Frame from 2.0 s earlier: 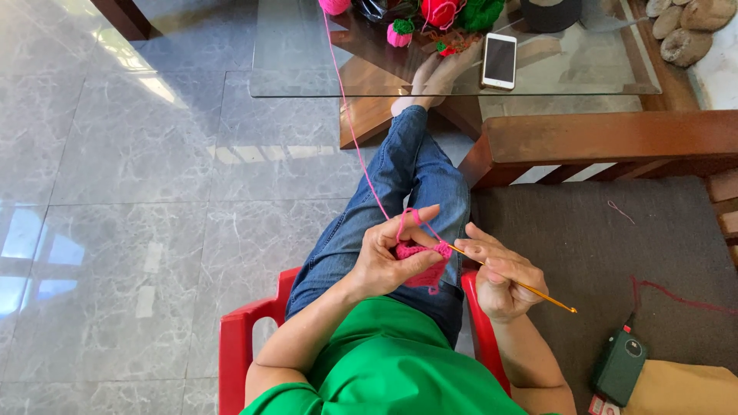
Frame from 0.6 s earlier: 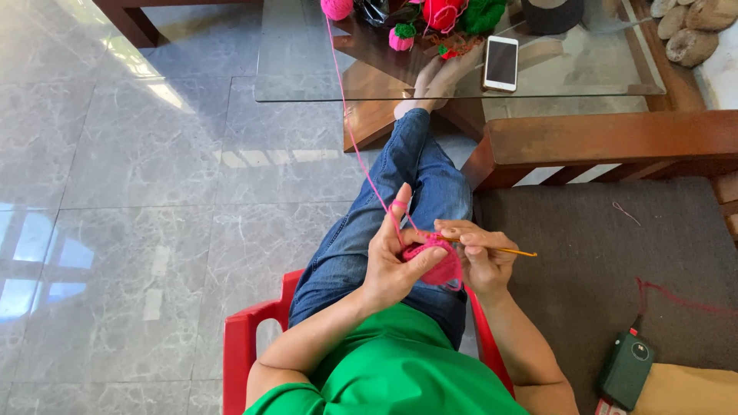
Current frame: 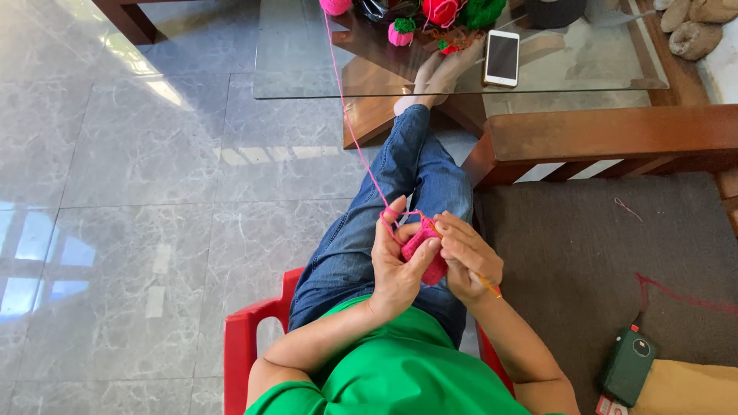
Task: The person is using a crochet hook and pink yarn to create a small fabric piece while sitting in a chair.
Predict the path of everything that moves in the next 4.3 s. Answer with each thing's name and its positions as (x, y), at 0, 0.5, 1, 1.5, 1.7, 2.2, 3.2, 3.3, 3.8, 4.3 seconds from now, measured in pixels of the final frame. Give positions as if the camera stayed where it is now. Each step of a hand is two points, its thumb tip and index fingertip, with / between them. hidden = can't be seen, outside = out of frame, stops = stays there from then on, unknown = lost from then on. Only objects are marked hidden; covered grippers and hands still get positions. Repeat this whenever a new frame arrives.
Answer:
gold crochet hook: (467, 263) (480, 239) (489, 243) (496, 256) (493, 255) (487, 251) (476, 228) (475, 228) (509, 275) (481, 245)
pink crocheted piece: (424, 251) (421, 257) (417, 265) (402, 278) (399, 281) (397, 281) (438, 251) (446, 245) (477, 295) (453, 273)
left hand: (435, 241)/(401, 200) (435, 242)/(386, 187) (433, 247)/(398, 187) (418, 270)/(433, 209) (412, 280)/(440, 220) (406, 278)/(445, 229) (434, 257)/(431, 227) (413, 247)/(410, 237) (333, 263)/(341, 292) (432, 290)/(421, 192)
right hand: (442, 252)/(440, 244) (466, 237)/(458, 234) (481, 244)/(471, 238) (493, 263)/(479, 256) (487, 263)/(473, 259) (485, 258)/(470, 256) (467, 225)/(460, 226) (474, 226)/(465, 227) (519, 275)/(504, 277) (479, 245)/(471, 246)

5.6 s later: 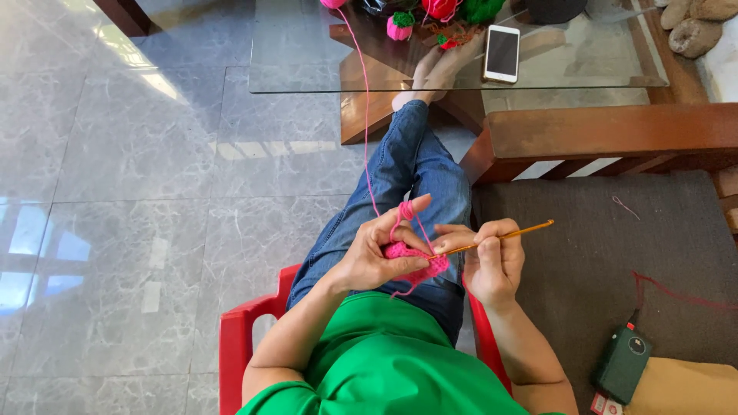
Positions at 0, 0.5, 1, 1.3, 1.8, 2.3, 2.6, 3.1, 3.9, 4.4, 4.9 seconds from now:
gold crochet hook: (490, 240) (490, 249) (453, 271) (478, 271) (489, 240) (478, 256) (460, 260) (498, 271) (490, 245) (480, 256) (457, 265)
pink crocheted piece: (416, 263) (411, 254) (416, 252) (417, 263) (416, 262) (432, 256) (430, 250) (418, 265) (406, 283) (418, 262) (415, 272)
left hand: (431, 268)/(430, 200) (426, 258)/(430, 207) (436, 242)/(416, 193) (429, 256)/(420, 197) (430, 261)/(433, 214) (444, 241)/(437, 207) (444, 242)/(432, 197) (426, 251)/(433, 225) (431, 271)/(442, 251) (435, 254)/(392, 168) (433, 259)/(398, 177)
right hand: (492, 239)/(481, 241) (465, 249)/(462, 243) (431, 261)/(437, 252) (467, 277)/(459, 268) (490, 240)/(481, 243) (471, 247)/(464, 246) (447, 263)/(443, 255) (495, 275)/(479, 261) (488, 244)/(477, 247) (466, 253)/(458, 247) (442, 265)/(436, 263)

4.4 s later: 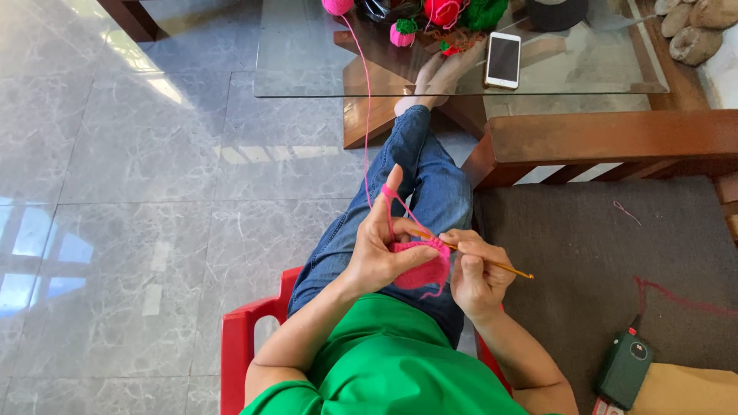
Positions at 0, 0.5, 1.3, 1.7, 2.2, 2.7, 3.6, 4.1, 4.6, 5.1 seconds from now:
gold crochet hook: (482, 258) (459, 267) (505, 276) (501, 278) (485, 237) (475, 233) (488, 244) (475, 257) (473, 278) (491, 248)
pink crocheted piece: (421, 263) (417, 274) (407, 282) (395, 303) (416, 267) (435, 261) (451, 281) (430, 254) (430, 270) (423, 267)
left hand: (438, 255)/(396, 170) (436, 261)/(401, 179) (426, 273)/(433, 197) (419, 292)/(462, 243) (434, 263)/(429, 205) (424, 243)/(421, 232) (409, 266)/(390, 288) (441, 246)/(391, 179) (443, 268)/(424, 197) (439, 285)/(437, 206)
right hand: (468, 256)/(460, 249) (444, 267)/(438, 265) (506, 280)/(486, 272) (502, 288)/(483, 279) (494, 231)/(480, 235) (470, 232)/(464, 238) (498, 236)/(485, 245) (472, 252)/(463, 249) (465, 271)/(460, 265) (507, 246)/(488, 252)

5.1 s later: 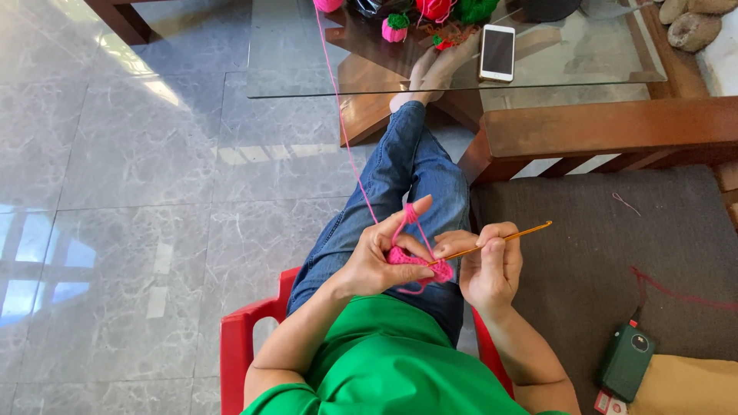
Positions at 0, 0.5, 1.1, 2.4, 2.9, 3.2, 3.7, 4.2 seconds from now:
gold crochet hook: (488, 244) (488, 265) (455, 277) (468, 261) (474, 266) (491, 274) (483, 247) (468, 247)
pink crocheted piece: (419, 265) (412, 256) (418, 261) (422, 256) (419, 264) (413, 272) (412, 288) (428, 268)
left hand: (435, 283)/(431, 203) (429, 261)/(421, 201) (440, 254)/(419, 195) (441, 248)/(429, 207) (430, 251)/(421, 202) (424, 259)/(431, 235) (426, 272)/(428, 257) (437, 266)/(425, 226)
right hand: (503, 242)/(484, 248) (480, 264)/(455, 260) (440, 280)/(443, 264) (460, 259)/(453, 250) (474, 269)/(461, 257) (496, 281)/(483, 266) (490, 244)/(478, 247) (470, 245)/(459, 248)

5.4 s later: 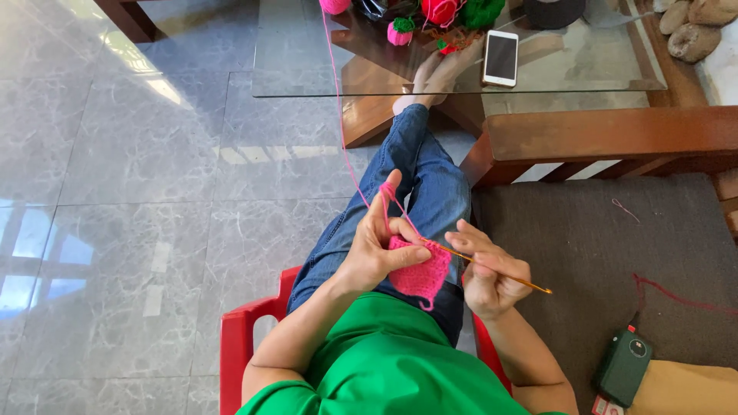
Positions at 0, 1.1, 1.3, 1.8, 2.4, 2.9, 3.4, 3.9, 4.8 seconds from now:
gold crochet hook: (489, 266) (502, 278) (503, 264) (474, 253) (475, 248) (474, 263) (491, 244) (491, 252) (463, 281)
pink crocheted piece: (419, 267) (398, 303) (406, 300) (424, 266) (431, 261) (424, 254) (429, 265) (416, 265) (422, 270)
left hand: (431, 259)/(395, 173) (421, 295)/(463, 247) (428, 292)/(465, 233) (446, 256)/(414, 192) (456, 270)/(413, 195) (439, 247)/(405, 191) (438, 281)/(432, 205) (431, 282)/(438, 221) (439, 267)/(425, 200)
right hand: (482, 271)/(476, 260) (498, 286)/(486, 278) (508, 269)/(494, 262) (473, 250)/(471, 253) (468, 245)/(475, 243) (451, 249)/(458, 248) (484, 244)/(481, 249) (480, 251)/(478, 257) (444, 280)/(450, 275)

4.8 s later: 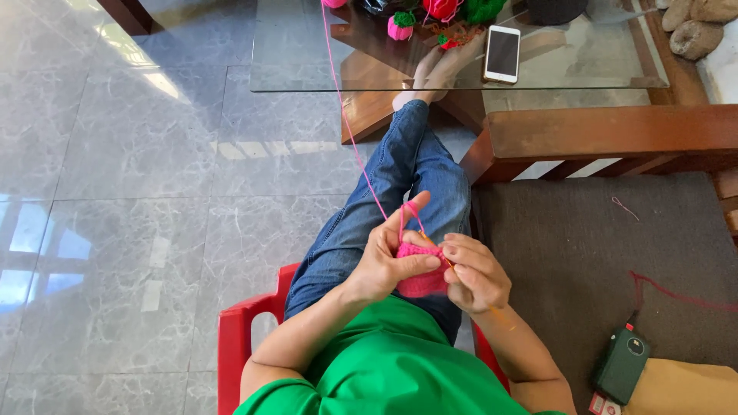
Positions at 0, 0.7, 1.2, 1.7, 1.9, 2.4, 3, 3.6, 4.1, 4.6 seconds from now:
gold crochet hook: (464, 280) (481, 248) (510, 254) (484, 272) (487, 255) (481, 263) (484, 258) (499, 250) (501, 270) (493, 246)
pink crocheted piece: (422, 269) (427, 260) (474, 313) (458, 326) (450, 304) (432, 262) (425, 261) (415, 280) (415, 274) (422, 275)
left hand: (439, 266)/(426, 198) (436, 262)/(431, 210) (416, 257)/(385, 253) (424, 241)/(397, 246) (394, 248)/(419, 257) (455, 253)/(423, 188) (437, 260)/(424, 195) (428, 268)/(438, 230) (429, 263)/(440, 230) (434, 268)/(438, 232)
right hand: (445, 279)/(450, 274) (470, 246)/(476, 245) (501, 257)/(507, 261) (478, 276)/(477, 275) (478, 257)/(480, 259) (462, 256)/(473, 257) (468, 258)/(471, 252) (487, 249)/(489, 254) (475, 262)/(477, 276) (482, 244)/(486, 247)

